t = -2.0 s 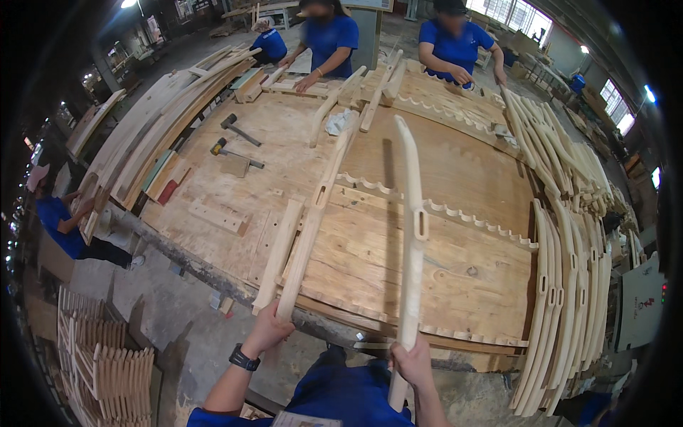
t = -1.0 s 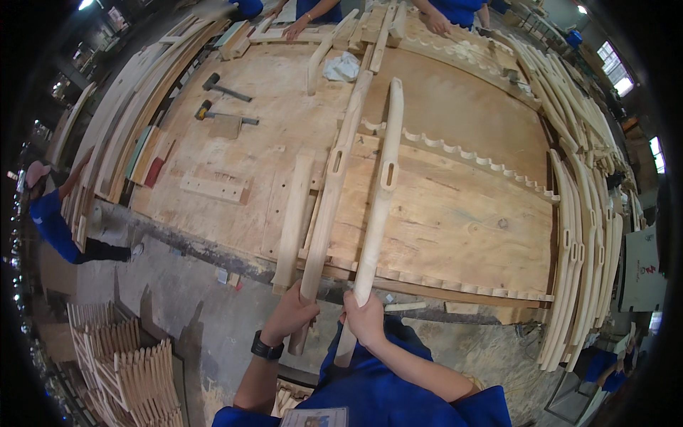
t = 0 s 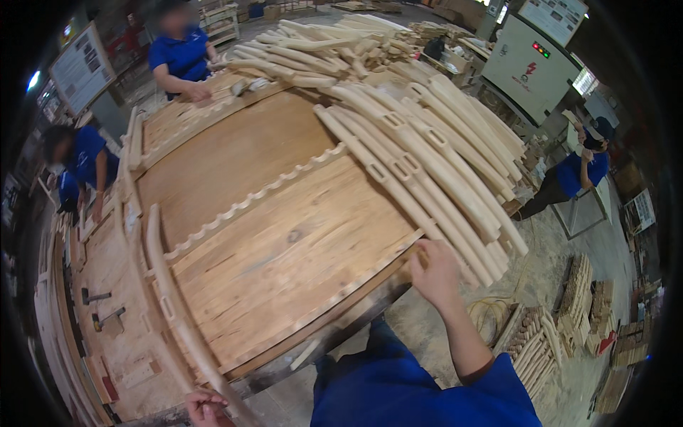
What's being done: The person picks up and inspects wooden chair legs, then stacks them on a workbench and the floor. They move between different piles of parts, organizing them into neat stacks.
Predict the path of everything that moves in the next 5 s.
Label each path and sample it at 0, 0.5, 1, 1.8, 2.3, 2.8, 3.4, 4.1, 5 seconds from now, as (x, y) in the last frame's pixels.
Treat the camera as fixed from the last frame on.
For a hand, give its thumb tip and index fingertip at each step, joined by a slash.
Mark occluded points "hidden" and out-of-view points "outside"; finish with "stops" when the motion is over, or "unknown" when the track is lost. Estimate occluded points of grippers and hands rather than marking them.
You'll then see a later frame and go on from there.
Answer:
long curved wooden leg with middle slot: (382, 179) (392, 174) (376, 149) (208, 274) (202, 303) (218, 300) (220, 303) (207, 309) (207, 309)
long curved wooden leg with middle slot: (438, 147) (447, 142) (437, 148) (323, 198) (239, 242) (236, 244) (243, 275) (236, 278) (236, 278)
left hand: (207, 406)/(203, 394) (443, 218)/(443, 223) (438, 238)/(429, 234) (285, 377)/(276, 371) (284, 384)/(277, 378) (290, 386)/(283, 374) (291, 388)/(283, 379) (291, 396)/(270, 380) (454, 245)/(448, 241)
right hand: (415, 257)/(421, 239) (467, 223)/(471, 212) (478, 209)/(484, 203) (374, 299)/(375, 293) (304, 322)/(305, 319) (295, 327)/(300, 320) (302, 365)/(313, 349) (394, 265)/(400, 252) (468, 263)/(465, 243)

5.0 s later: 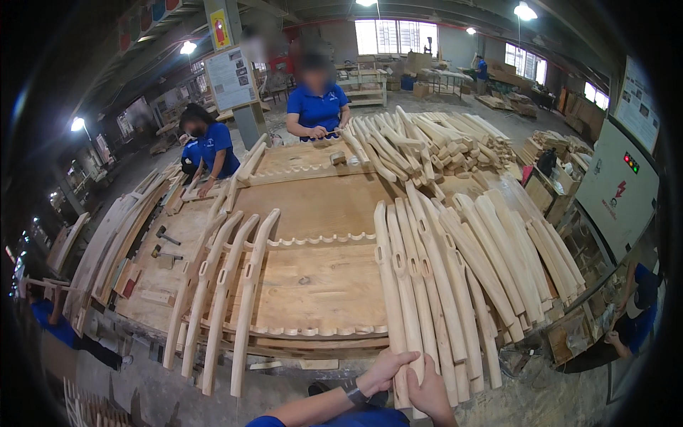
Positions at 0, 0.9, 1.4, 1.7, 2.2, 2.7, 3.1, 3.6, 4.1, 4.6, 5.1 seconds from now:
long curved wooden leg with middle slot: (384, 264) (330, 257) (289, 275) (285, 278) (285, 283) (282, 285) (277, 280) stops
long curved wooden leg with middle slot: (402, 271) (353, 254) (331, 262) (319, 268) (317, 271) (314, 280) (316, 279) (307, 276) stops
long curved wooden leg with middle slot: (427, 235) (427, 235) (427, 235) (427, 235) (427, 235) (427, 235) (427, 235) (430, 253) (422, 259) (363, 277) (344, 282)
left hand: (414, 353)/(417, 350) (338, 368)/(335, 348) (302, 372)/(298, 365) (298, 369)/(296, 365) (295, 369)/(291, 366) (284, 369)/(276, 361) (271, 362)/(262, 349) (324, 359)/(324, 350) (423, 361)/(418, 355) (367, 360)/(365, 345) (349, 363)/(348, 356)
right hand: (409, 373)/(425, 357) (336, 370)/(354, 347) (333, 371)/(346, 347) (328, 373)/(339, 350) (316, 369)/(329, 350) (307, 371)/(322, 362) (305, 372)/(325, 363) (450, 337)/(463, 322) (441, 370)/(446, 358) (353, 402)/(367, 387) (336, 397)/(353, 386)

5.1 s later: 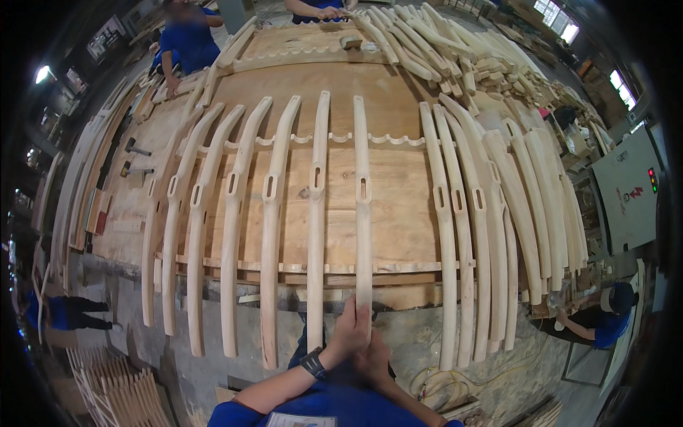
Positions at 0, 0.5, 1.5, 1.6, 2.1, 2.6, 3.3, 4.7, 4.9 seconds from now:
short wooden leg with end slot: hidden hidden (543, 193) (545, 187) (539, 194) (533, 188) (252, 261) (164, 252) (165, 219)
short wooden leg with end slot: hidden hidden (506, 185) (503, 182) (504, 191) (488, 180) (145, 246) (114, 289) (113, 291)
short wooden leg with end slot: hidden hidden (524, 183) (529, 182) (526, 188) (518, 176) (147, 242) (113, 284) (113, 286)
left hand: (365, 306)/(362, 294) (346, 309)/(334, 288) (403, 297)/(406, 286) (413, 294)/(417, 287) (506, 220)/(504, 232) (513, 241)/(514, 229) (157, 334)/(177, 308) (119, 336)/(132, 300) (117, 335)/(131, 300)
right hand: (347, 345)/(364, 329) (487, 275)/(513, 258) (524, 255)/(556, 220) (521, 252)/(549, 225) (512, 242)/(525, 215) (505, 257)/(511, 241) (247, 340)/(250, 309) (169, 271)/(178, 261) (162, 228)/(181, 223)

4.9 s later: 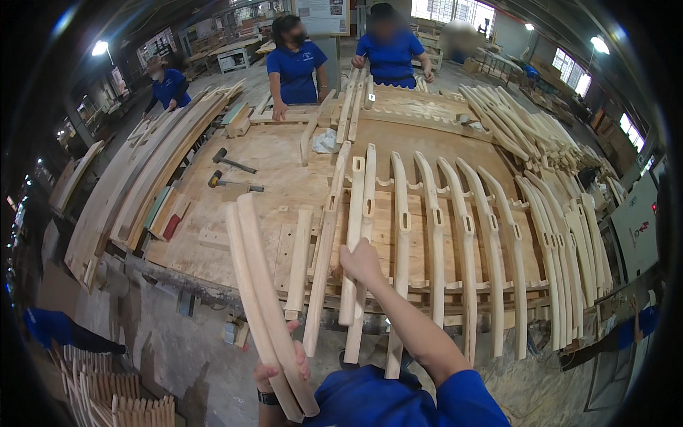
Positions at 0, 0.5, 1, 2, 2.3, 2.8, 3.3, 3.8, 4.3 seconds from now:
short wooden leg with end slot: (252, 310) (279, 301) (345, 250) (383, 257) (384, 239) (381, 232) (389, 227) (385, 232) (385, 232)
short wooden leg with end slot: (270, 302) (298, 296) (368, 278) (461, 286) (470, 299) (439, 259) (422, 236) stops
left hand: (272, 369)/(292, 323) (286, 368)/(319, 323) (342, 336)/(339, 309) (376, 301)/(368, 281) (387, 262)/(376, 255) (384, 253)/(374, 248) (394, 268)/(379, 254) (391, 314)/(387, 302) (412, 359)/(416, 353)
right hand: (343, 247)/(358, 246) (342, 240)/(351, 246) (365, 279)/(353, 280) (450, 306)/(445, 281) (474, 301)/(459, 288) (437, 239)/(432, 246) (418, 222)/(421, 225) (415, 217)/(417, 219) (480, 222)/(483, 221)

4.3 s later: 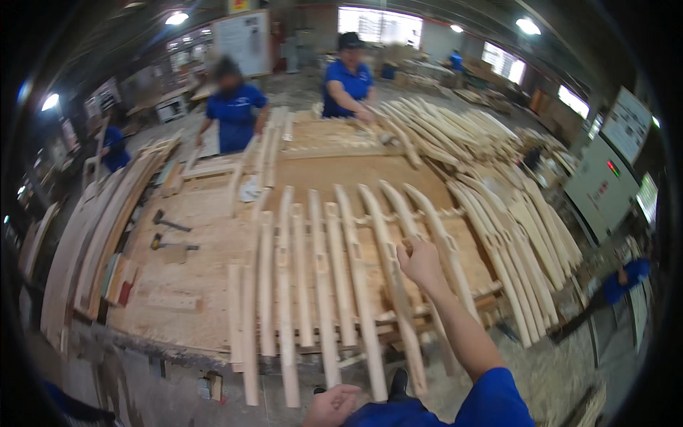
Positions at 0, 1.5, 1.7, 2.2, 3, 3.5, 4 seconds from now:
short wooden leg with end slot: hidden (533, 238) (531, 242) (533, 239) (456, 280) (425, 304) (416, 311)
short wooden leg with end slot: hidden (541, 228) (537, 228) (539, 225) (472, 249) (442, 286) (442, 301)
left hand: (352, 396)/(356, 389) (464, 358)/(463, 352) (472, 353)/(471, 347) (476, 353)/(475, 345) (486, 300)/(473, 290) (447, 333)/(438, 310) (432, 342)/(430, 328)
right hand: (398, 246)/(404, 244) (552, 252)/(559, 235) (547, 254)/(553, 235) (553, 249)/(552, 235) (483, 339)/(479, 311) (465, 374)/(446, 355) (442, 394)/(433, 374)

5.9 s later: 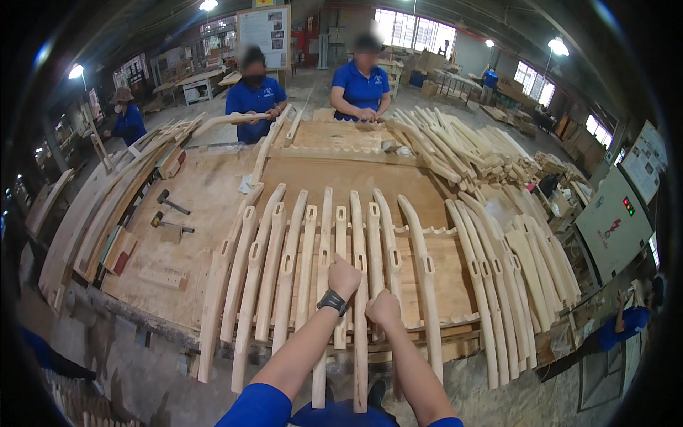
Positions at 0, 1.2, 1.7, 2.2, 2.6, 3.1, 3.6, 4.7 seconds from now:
short wooden leg with end slot: (528, 278) (528, 278) (520, 266) (526, 260) (461, 285) (399, 307) (409, 326) (395, 277)
short wooden leg with end slot: hidden hidden (534, 257) (539, 251) (484, 266) (434, 296) (429, 318) (469, 295)
left hand: (352, 267)/(339, 258) (374, 387)/(374, 383) (427, 382)/(420, 374) (438, 369)/(433, 361) (486, 331)/(484, 308) (428, 325)/(413, 321) (436, 355)/(414, 342) (408, 255)/(394, 254)
right hand: (373, 300)/(381, 300) (520, 287)/(527, 282) (530, 303)/(548, 273) (538, 303)/(556, 277) (490, 345)/(485, 327) (440, 365)/(446, 340) (428, 391)/(433, 365) (460, 327)/(459, 326)

